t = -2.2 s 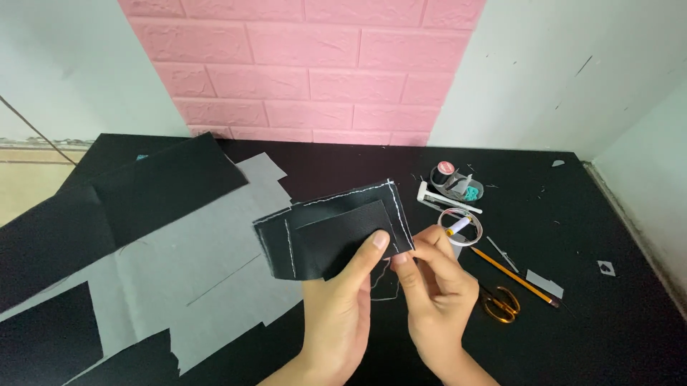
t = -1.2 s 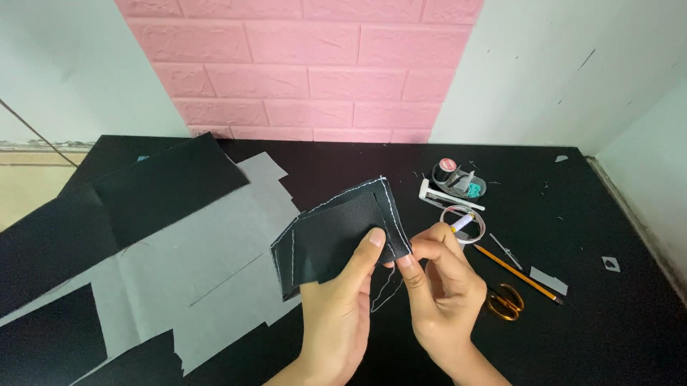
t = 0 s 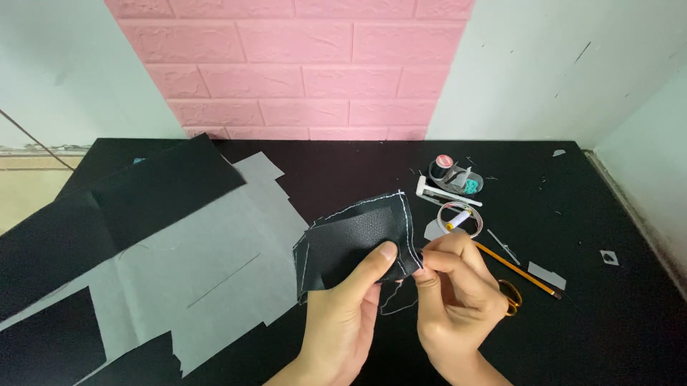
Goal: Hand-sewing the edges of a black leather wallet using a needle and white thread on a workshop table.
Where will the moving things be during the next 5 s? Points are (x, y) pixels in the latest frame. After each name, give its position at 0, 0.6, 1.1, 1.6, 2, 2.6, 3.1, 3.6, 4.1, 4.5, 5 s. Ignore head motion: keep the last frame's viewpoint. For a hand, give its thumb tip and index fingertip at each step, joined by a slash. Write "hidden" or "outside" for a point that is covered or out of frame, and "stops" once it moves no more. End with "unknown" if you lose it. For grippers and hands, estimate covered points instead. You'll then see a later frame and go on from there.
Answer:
black leather wallet with white stitching: (352, 242) (326, 232) (319, 230) (322, 233) (271, 197) (295, 209) (309, 224) (305, 226) (298, 245) (310, 257) (329, 230)
needle with white thread: (406, 281) (377, 261) (374, 255) (400, 238) (511, 225) (510, 276) (393, 246) (392, 248) (392, 249) (391, 287) (412, 265)
left hand: (390, 247)/(371, 221) (362, 229)/(351, 208) (363, 225)/(350, 203) (395, 231)/(373, 214) (333, 197)/(310, 188) (360, 215)/(341, 195) (381, 233)/(365, 213) (380, 232)/(364, 218) (392, 241)/(360, 208) (370, 254)/(392, 230) (402, 250)/(397, 239)
right hand: (412, 259)/(411, 263) (386, 254)/(385, 251) (377, 252)/(383, 256) (402, 241)/(405, 244) outside outside/(673, 269) (402, 264)/(397, 250) (401, 266)/(397, 249) (403, 264)/(398, 245) (412, 261)/(409, 254) (427, 257)/(424, 234)

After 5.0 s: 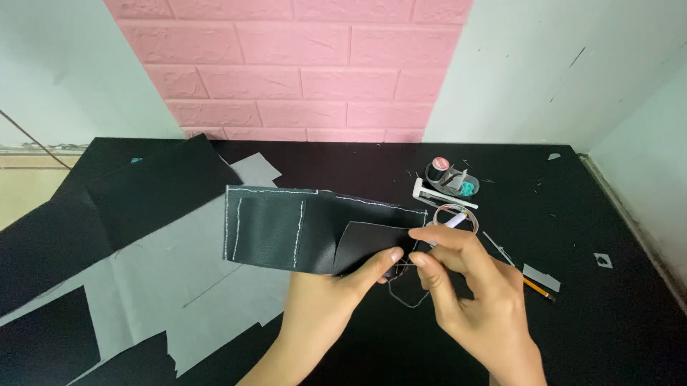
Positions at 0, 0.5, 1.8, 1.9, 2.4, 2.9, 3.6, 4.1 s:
black leather wallet with white stitching: (324, 232) (302, 235) (302, 234) (300, 237) (296, 254) (317, 240) (292, 225) (315, 222)
needle with white thread: (406, 266) (393, 256) (389, 257) (391, 258) (391, 268) (400, 266) (388, 266) (377, 230)
left hand: (396, 251)/(391, 241) (379, 241)/(363, 227) (375, 236)/(345, 205) (377, 239)/(364, 227) (393, 252)/(379, 253) (394, 247)/(388, 236) (364, 227)/(342, 206) (357, 217)/(363, 222)
right hand: (421, 258)/(418, 235) (406, 266)/(406, 261) (402, 273)/(398, 262) (402, 275)/(397, 264) (408, 276)/(404, 267) (410, 260)/(417, 264) (411, 275)/(395, 212) (483, 206)/(487, 186)

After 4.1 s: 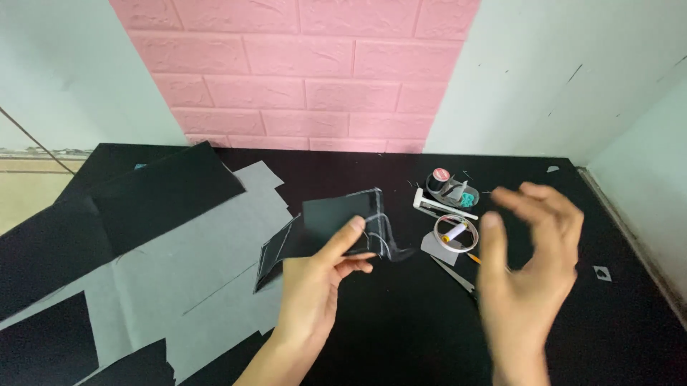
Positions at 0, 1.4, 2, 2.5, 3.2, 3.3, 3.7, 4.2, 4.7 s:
black leather wallet with white stitching: (320, 229) (309, 222) (310, 220) (302, 220) (315, 232) (324, 235) (306, 228) (331, 238) (250, 216)
needle with white thread: (380, 238) (368, 234) (367, 236) (363, 235) (374, 243) (381, 245) (368, 235) (383, 245) (374, 247)
left hand: (361, 225)/(366, 230) (342, 216)/(332, 201) (345, 216)/(342, 216) (340, 216)/(326, 194) (355, 220)/(349, 237) (362, 225)/(359, 230) (341, 216)/(337, 221) (359, 230)/(361, 222) (280, 200)/(255, 187)
right hand: (485, 217)/(489, 198) (502, 221)/(498, 216) (513, 229)/(509, 224) (586, 295)/(572, 282) (370, 249)/(374, 253) (378, 250)/(376, 258) (370, 251)/(368, 253) (382, 245)/(380, 257) (413, 298)/(415, 293)

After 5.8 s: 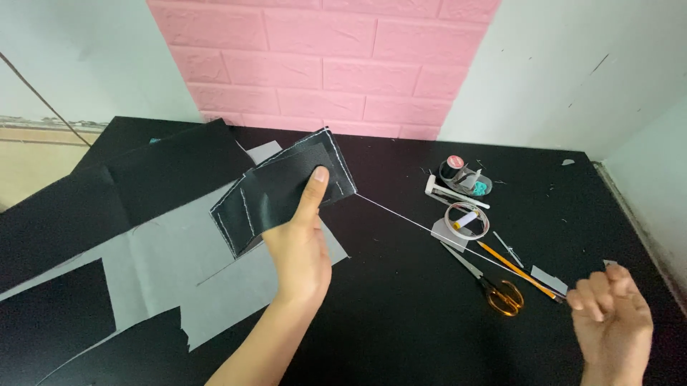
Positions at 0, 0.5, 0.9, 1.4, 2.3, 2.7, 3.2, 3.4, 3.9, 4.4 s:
black leather wallet with white stitching: (279, 190) (299, 205) (312, 211) (323, 211) (335, 219) (342, 222) (351, 225) (350, 232) (332, 219) (340, 218)
needle with white thread: (472, 252) (367, 234) (374, 240) (379, 249) (390, 260) (391, 259) (395, 262) (396, 266) (380, 262) (385, 267)
left hand: (322, 175)/(295, 161) (336, 193)/(323, 215) (352, 203)/(333, 185) (367, 206)/(347, 184) (374, 212)/(363, 198) (380, 216)/(371, 200) (388, 222)/(379, 203) (388, 224)/(384, 220) (372, 215)/(357, 196) (379, 214)/(367, 203)
right hand: (606, 286)/(609, 273) (372, 251)/(367, 246) (380, 238)/(378, 232) (388, 235)/(391, 229) (399, 237)/(401, 234) (405, 241)/(407, 238) (412, 243)/(409, 244) (413, 240)/(410, 242) (387, 238)/(392, 235) (393, 232)/(400, 231)

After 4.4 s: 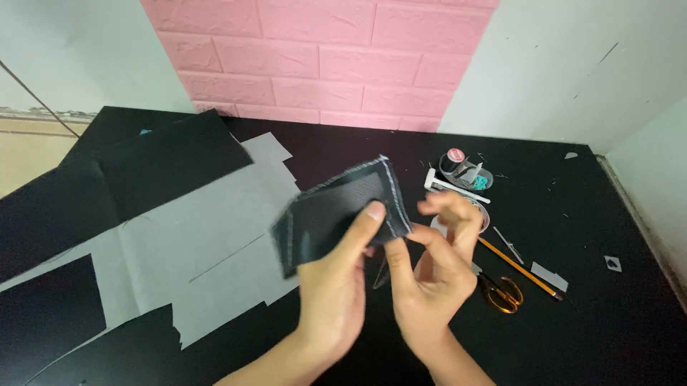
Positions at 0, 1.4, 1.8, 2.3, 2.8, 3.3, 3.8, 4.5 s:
black leather wallet with white stitching: (335, 216) (282, 187) (312, 218) (307, 218) (313, 220) (309, 234) (318, 214) (337, 208)
needle with white thread: (382, 268) hidden (404, 229) (404, 231) (408, 234) (408, 245) (409, 250) (410, 264)
left hand: (376, 211)/(363, 200) (350, 178)/(307, 162) (397, 235)/(378, 195) (395, 237)/(386, 201) (405, 231)/(389, 215) (394, 243)/(402, 217) (407, 224)/(398, 218) (409, 234)/(394, 211)

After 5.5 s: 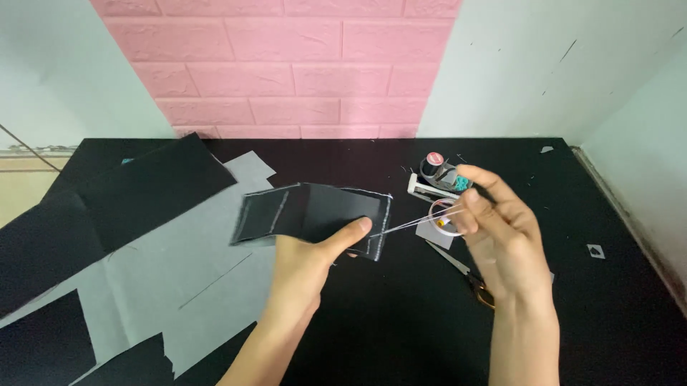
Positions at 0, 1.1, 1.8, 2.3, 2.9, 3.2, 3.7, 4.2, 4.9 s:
black leather wallet with white stitching: (311, 216) (302, 210) (333, 220) (200, 184) (235, 192) (247, 196) (292, 217) (327, 225) (324, 232)
needle with white thread: (419, 221) (363, 229) (377, 227) (358, 170) (434, 181) (430, 212) (360, 231) (370, 268) (367, 283)
left hand: (367, 223)/(346, 210) (341, 200)/(339, 203) (352, 212)/(361, 213) (215, 174)/(206, 171) (253, 179)/(257, 181) (271, 181)/(263, 177) (325, 209)/(322, 202) (353, 219)/(361, 219) (354, 226)/(350, 217)
right hand: (463, 203)/(452, 173) (395, 222)/(393, 218) (372, 231)/(371, 241) (452, 190)/(450, 189) (581, 178)/(581, 178) (569, 188)/(565, 195) (368, 238)/(365, 237) (376, 244)/(370, 247) (380, 245)/(373, 253)

